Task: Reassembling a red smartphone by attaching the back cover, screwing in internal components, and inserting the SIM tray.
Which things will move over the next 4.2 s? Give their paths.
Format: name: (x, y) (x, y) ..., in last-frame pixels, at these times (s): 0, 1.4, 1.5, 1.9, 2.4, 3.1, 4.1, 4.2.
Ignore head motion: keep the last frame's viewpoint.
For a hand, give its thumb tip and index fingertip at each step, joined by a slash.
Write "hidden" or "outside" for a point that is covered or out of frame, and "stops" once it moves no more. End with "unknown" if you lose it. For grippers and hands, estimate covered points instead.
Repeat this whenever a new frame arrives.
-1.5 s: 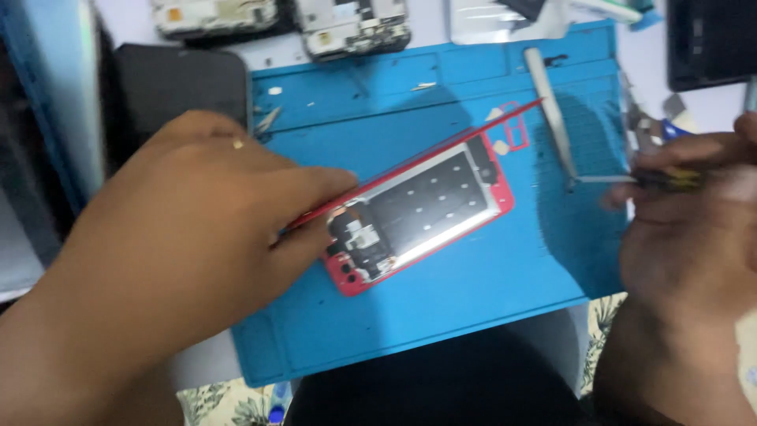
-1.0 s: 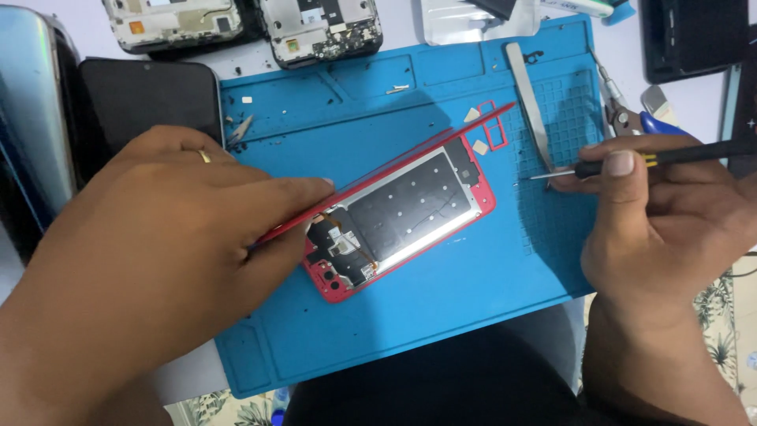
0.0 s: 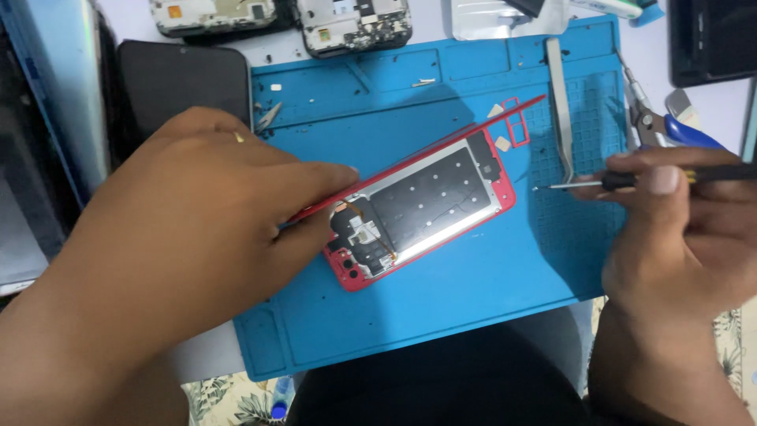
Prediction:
black and yellow screwdriver: (674, 176) (492, 229) (491, 229) (494, 231) (492, 229) (487, 331) (438, 322) (419, 327)
left hand: (322, 214)/(354, 201) (323, 209)/(329, 210) (323, 210)/(329, 210) (322, 208)/(332, 208) (322, 208)/(329, 209) (316, 208)/(324, 215) (318, 204)/(303, 229) (320, 206)/(301, 231)
right hand: (666, 156)/(598, 177) (469, 231)/(566, 158) (470, 231)/(556, 163) (468, 236)/(572, 160) (464, 233)/(574, 158) (437, 322)/(428, 285) (440, 347)/(427, 295) (445, 340)/(410, 346)

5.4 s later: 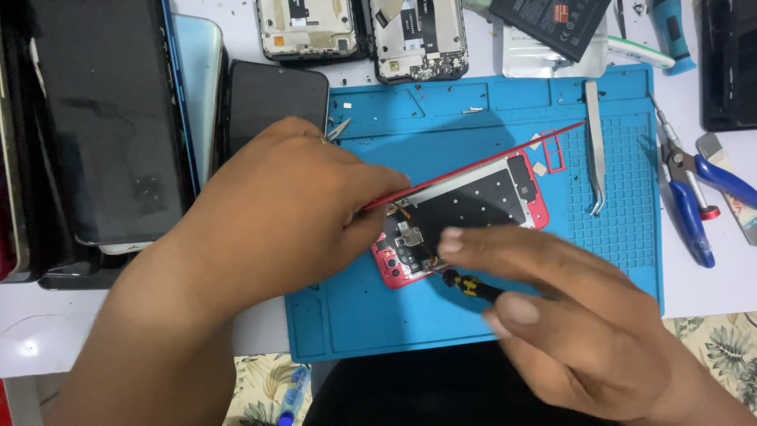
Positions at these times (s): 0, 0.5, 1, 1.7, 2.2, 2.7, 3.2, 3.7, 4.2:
red smartphone: (459, 219) (459, 219) (459, 219) (459, 219) (463, 215) (460, 219) (471, 222) (466, 155) (404, 173)
red phone back cover: (471, 167) (476, 184) (475, 208) (468, 214) (466, 214) (462, 218) (474, 221) (475, 153) (409, 168)
black and yellow screwdriver: (483, 291) (717, 227) outside outside (536, 242) (511, 259) (534, 277) (600, 299) (510, 314)
left hand: (388, 207)/(365, 230) (382, 217)/(384, 207) (389, 248)/(385, 213) (395, 316)/(371, 220) (406, 286)/(381, 217) (400, 296)/(384, 213) (402, 286)/(410, 210) (465, 203)/(433, 99) (464, 200)/(389, 86)
right hand: (496, 319)/(502, 302) outside/(725, 211) outside (739, 164)/outside (516, 258)/(502, 197) (517, 260)/(479, 217) (513, 252)/(525, 225) (540, 221)/(561, 170) (480, 249)/(475, 202)

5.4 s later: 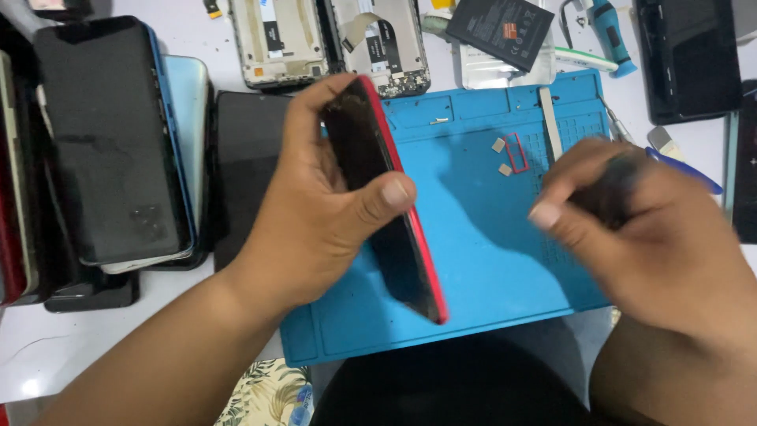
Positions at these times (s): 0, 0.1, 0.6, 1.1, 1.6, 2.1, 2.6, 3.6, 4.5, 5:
red smartphone: (386, 201) (379, 201) (398, 193) (390, 184) (389, 183) (386, 180) (387, 181) (385, 177) stops
black and yellow screwdriver: (615, 189) (544, 228) (502, 237) stops
red SIM tray: (517, 153) (517, 153) (518, 150) (516, 154) (485, 214) stops
nano SIM card: (505, 169) (505, 169) (505, 169) (505, 169) (505, 169) hidden hidden hidden (485, 218) (484, 215)
left hand: (404, 185)/(359, 86) (401, 172)/(350, 81) (399, 166)/(335, 83) (389, 160)/(332, 78) (389, 161)/(333, 74) (389, 156)/(333, 72) (388, 156)/(334, 70) (386, 149)/(332, 64) stops
right hand: (536, 208)/(548, 208) (518, 259)/(507, 229) (530, 162)/(538, 144) (528, 169)/(538, 162) (502, 236)/(492, 216) (523, 177)/(528, 166) (526, 180)/(526, 172) (526, 187)/(535, 187) (494, 231)/(482, 211) (489, 224)/(483, 209)

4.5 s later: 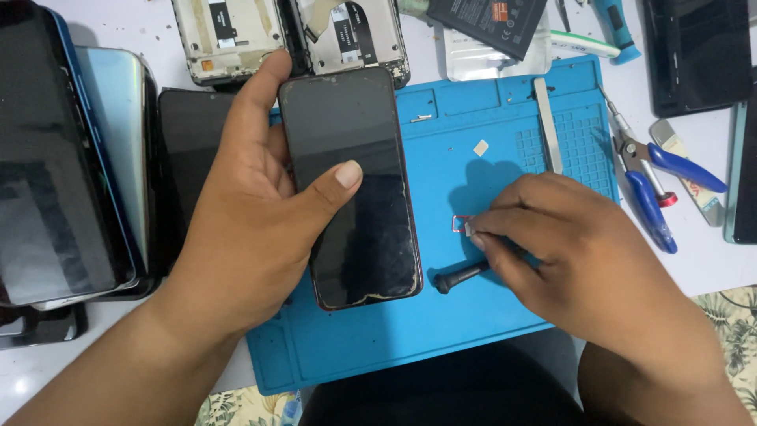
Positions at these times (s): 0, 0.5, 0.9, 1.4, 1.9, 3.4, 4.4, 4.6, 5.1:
nano SIM card: (480, 148) (480, 148) (480, 148) (478, 152) (479, 168) hidden hidden hidden hidden
left hand: (347, 167)/(281, 59) (349, 166)/(282, 56) (349, 168)/(282, 57) (347, 168)/(280, 57) (349, 170)/(282, 60) (362, 180)/(344, 97) stops
right hand: (480, 245)/(466, 223) (475, 237)/(468, 221) (480, 232)/(465, 215) (492, 156)/(485, 143) (489, 179)/(489, 161) (488, 193)/(495, 186) (493, 187)/(492, 189) (490, 186)/(485, 179) (495, 188)/(490, 188)

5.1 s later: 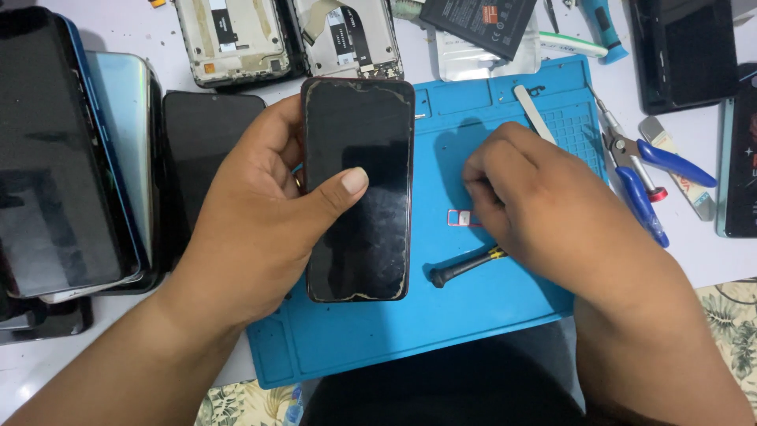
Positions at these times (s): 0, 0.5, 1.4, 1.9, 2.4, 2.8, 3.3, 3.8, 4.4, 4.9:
red smartphone: (358, 189) (356, 186) (355, 189) (366, 197) (373, 230) (356, 199) (336, 156) (356, 163) (356, 165) (329, 129)
red SIM tray: (465, 218) (465, 218) (454, 221) (455, 220) (454, 221) (458, 215) (488, 205) (452, 250) (452, 242) (486, 187)
nano SIM card: (464, 218) (464, 218) hidden hidden hidden hidden (487, 203) (448, 251) (449, 238) (487, 175)
nano SIM card: hidden (460, 211) (451, 219) (451, 220) (453, 221) (466, 213) (485, 202) (445, 252) (448, 236) (483, 170)
left hand: (359, 173)/(343, 98) (357, 170)/(341, 93) (357, 172)/(338, 95) (360, 178)/(355, 102) (370, 191)/(393, 136) (342, 158)/(338, 127) (294, 144)/(322, 113) (331, 154)/(335, 99) (333, 158)/(328, 103) (285, 130)/(320, 115)
right hand: (488, 183)/(482, 183) (479, 221)/(468, 217) (460, 226)/(458, 234) (461, 228)/(457, 221) (461, 230)/(456, 221) (473, 218)/(471, 220) (490, 209)/(484, 199) (455, 252)/(438, 244) (460, 240)/(444, 231) (489, 170)/(485, 160)

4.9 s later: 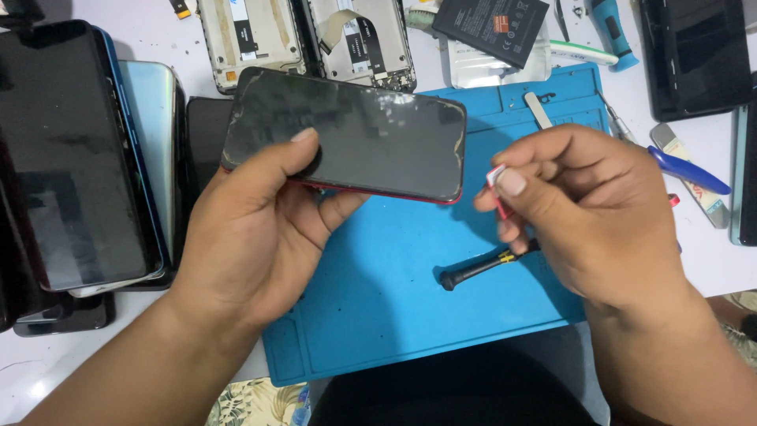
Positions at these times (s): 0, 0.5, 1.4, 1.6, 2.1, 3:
red smartphone: (345, 135) (385, 138) (394, 142) (413, 142) (421, 134) (430, 147)
red SIM tray: (498, 192) (487, 206) (451, 231) (428, 248) (432, 250) (432, 231)
nano SIM card: (498, 180) (485, 193) (449, 224) (426, 244) hidden hidden
nano SIM card: (494, 175) (482, 188) (445, 219) (421, 239) hidden hidden
left hand: (304, 135)/(337, 121) (288, 148)/(293, 117) (343, 196)/(312, 149) (369, 208)/(350, 136) (390, 223)/(372, 122) (383, 218)/(377, 124)
right hand: (501, 175)/(497, 165) (488, 195)/(484, 195) (455, 232)/(449, 220) (432, 248)/(427, 239) (428, 243)/(437, 234) (426, 254)/(446, 238)

